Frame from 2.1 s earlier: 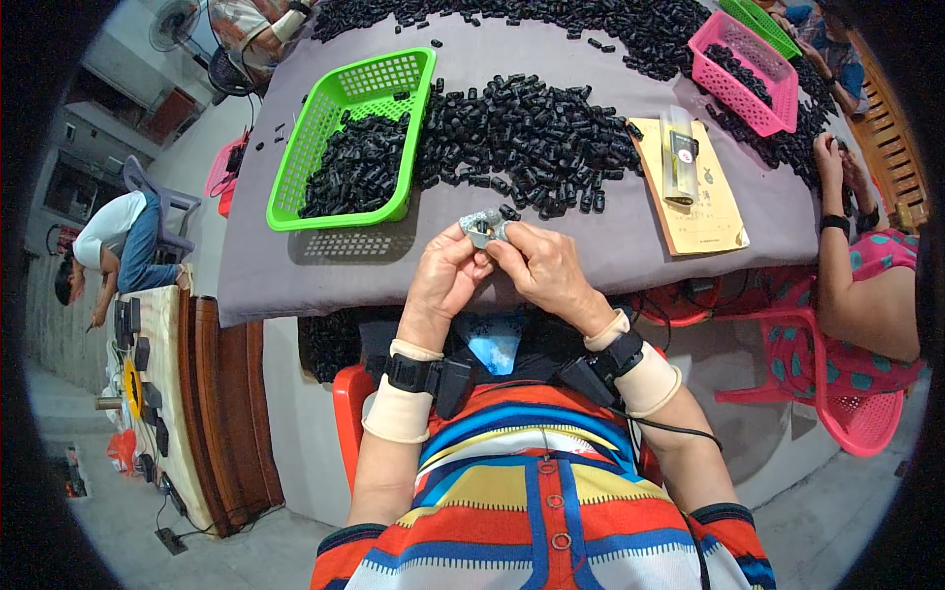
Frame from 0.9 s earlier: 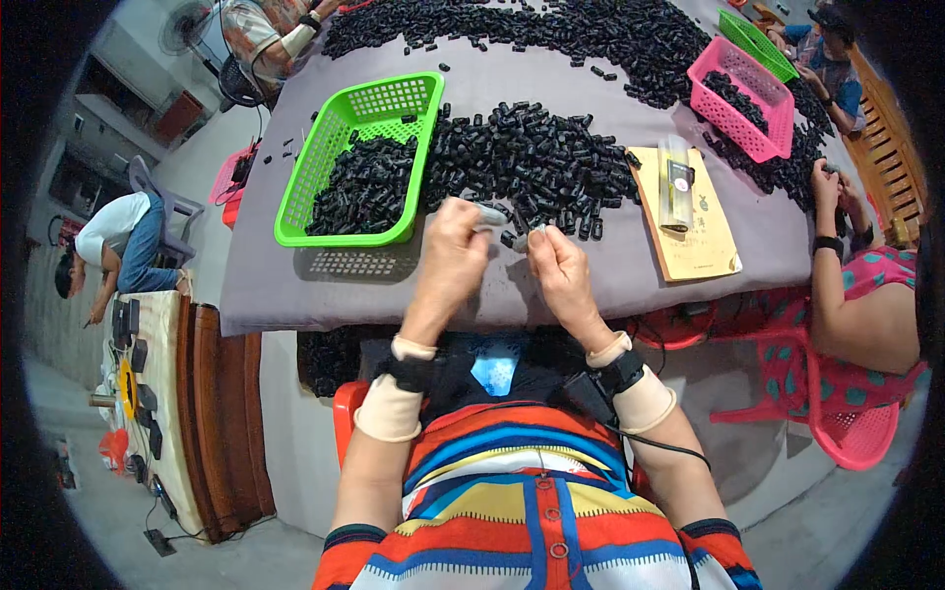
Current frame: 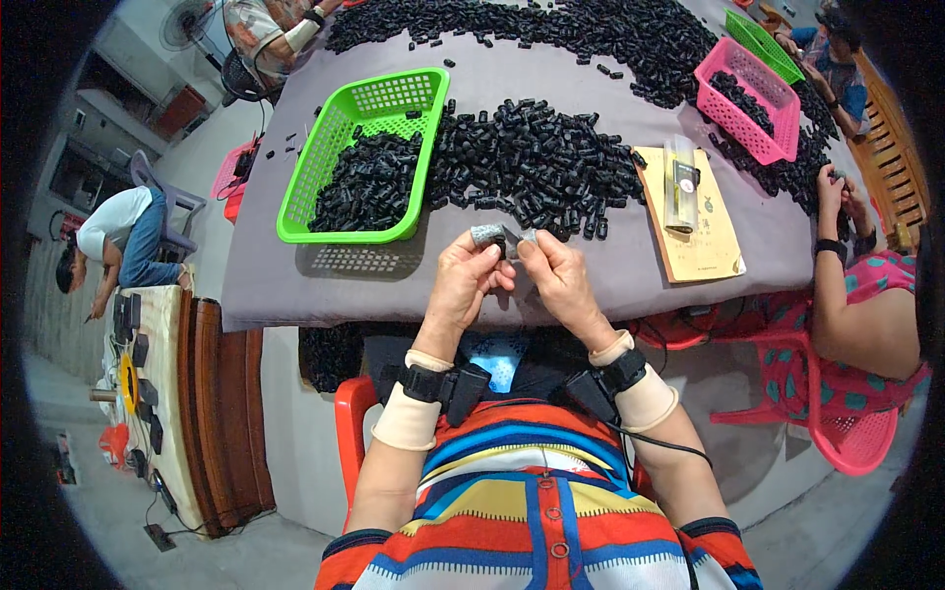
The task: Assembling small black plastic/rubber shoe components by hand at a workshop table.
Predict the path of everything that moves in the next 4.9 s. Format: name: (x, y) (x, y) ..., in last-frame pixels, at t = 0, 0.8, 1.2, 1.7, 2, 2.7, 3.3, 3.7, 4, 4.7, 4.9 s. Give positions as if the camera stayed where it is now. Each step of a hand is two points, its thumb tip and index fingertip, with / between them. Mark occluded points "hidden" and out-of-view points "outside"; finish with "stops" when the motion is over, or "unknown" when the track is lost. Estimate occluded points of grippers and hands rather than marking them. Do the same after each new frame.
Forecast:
small metal trimming blade: (512, 237) (491, 252) (486, 255) (486, 256) (483, 256) (483, 256) (482, 255) (483, 257) (482, 258) (491, 254) (514, 237)
left hand: (495, 245)/(502, 232) (477, 247)/(487, 227) (482, 252)/(491, 226) (481, 252)/(490, 234) (482, 253)/(491, 235) (480, 252)/(490, 235) (480, 250)/(492, 236) (483, 252)/(491, 239) (482, 253)/(490, 240) (484, 252)/(494, 239) (452, 235)/(453, 217)
right hand: (523, 244)/(533, 262) (506, 262)/(523, 269) (501, 265)/(520, 271) (498, 264)/(518, 269) (497, 264)/(514, 270) (498, 266)/(516, 271) (495, 265)/(513, 270) (497, 265)/(515, 270) (498, 266)/(514, 271) (505, 260)/(522, 269) (517, 249)/(532, 263)

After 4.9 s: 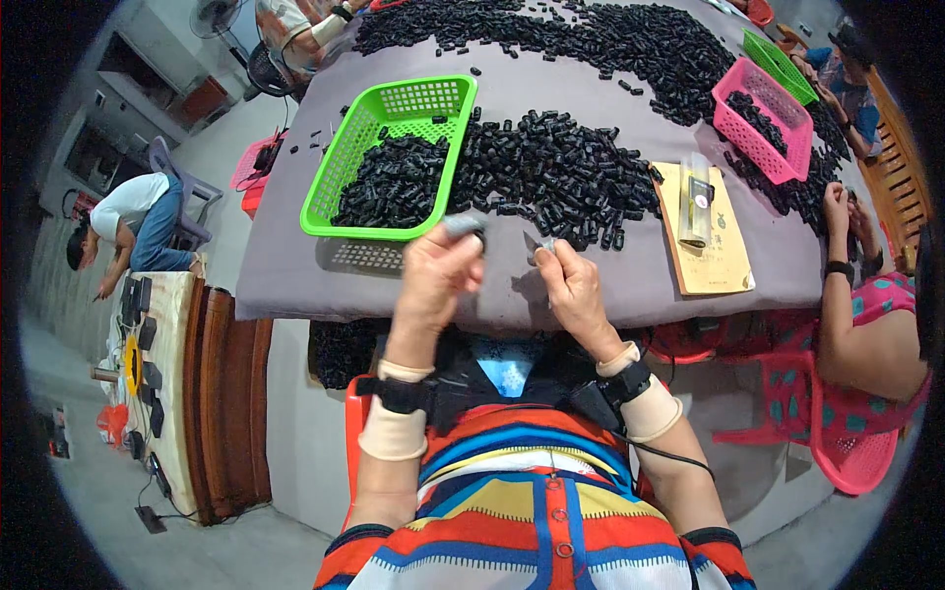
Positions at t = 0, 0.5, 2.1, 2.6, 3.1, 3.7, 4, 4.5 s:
small metal trimming blade: (532, 243) (540, 239) (506, 259) (502, 260) (500, 262) (504, 258) (526, 245) (538, 236)
left hand: (473, 238)/(474, 220) (504, 210)/(506, 196) (500, 254)/(509, 239) (501, 255)/(509, 243) (497, 256)/(507, 243) (501, 256)/(511, 246) (456, 211)/(456, 192) (520, 215)/(526, 199)
right hand: (535, 255)/(548, 269) (545, 245)/(553, 265) (518, 268)/(534, 275) (514, 269)/(530, 276) (516, 271)/(533, 278) (518, 265)/(534, 274) (536, 254)/(550, 270) (547, 245)/(554, 264)

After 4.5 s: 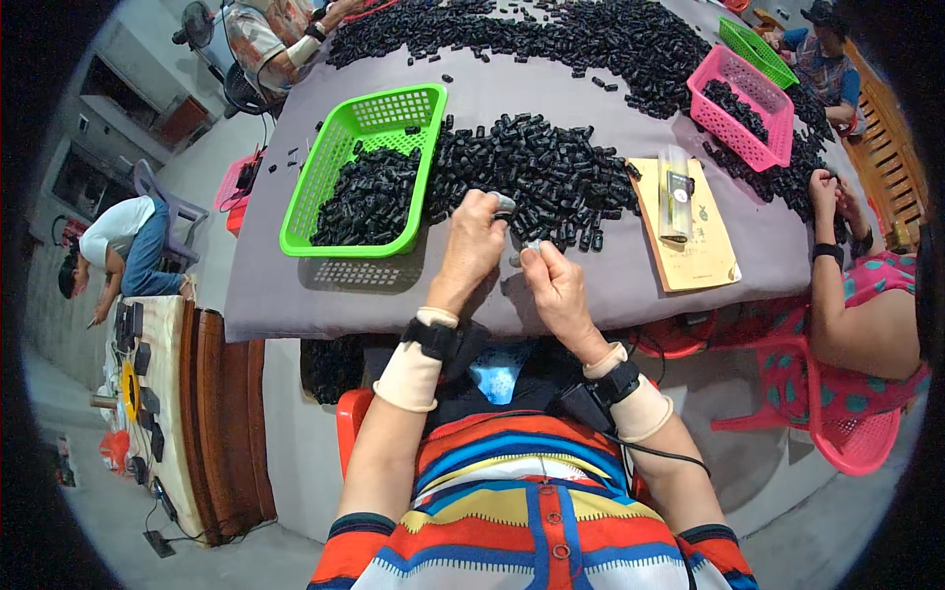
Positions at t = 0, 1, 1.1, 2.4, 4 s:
small metal trimming blade: (518, 243) (490, 265) (489, 266) (496, 257) (485, 269)
small black plastic shoe piece: (503, 217) (483, 258) (482, 259) (487, 271) (484, 256)
left hand: (501, 222)/(506, 206) (479, 264)/(485, 242) stops
right hand: (527, 252)/(536, 270) (505, 274)/(518, 281) (504, 275)/(518, 282) (507, 268)/(524, 278) (501, 277)/(516, 283)

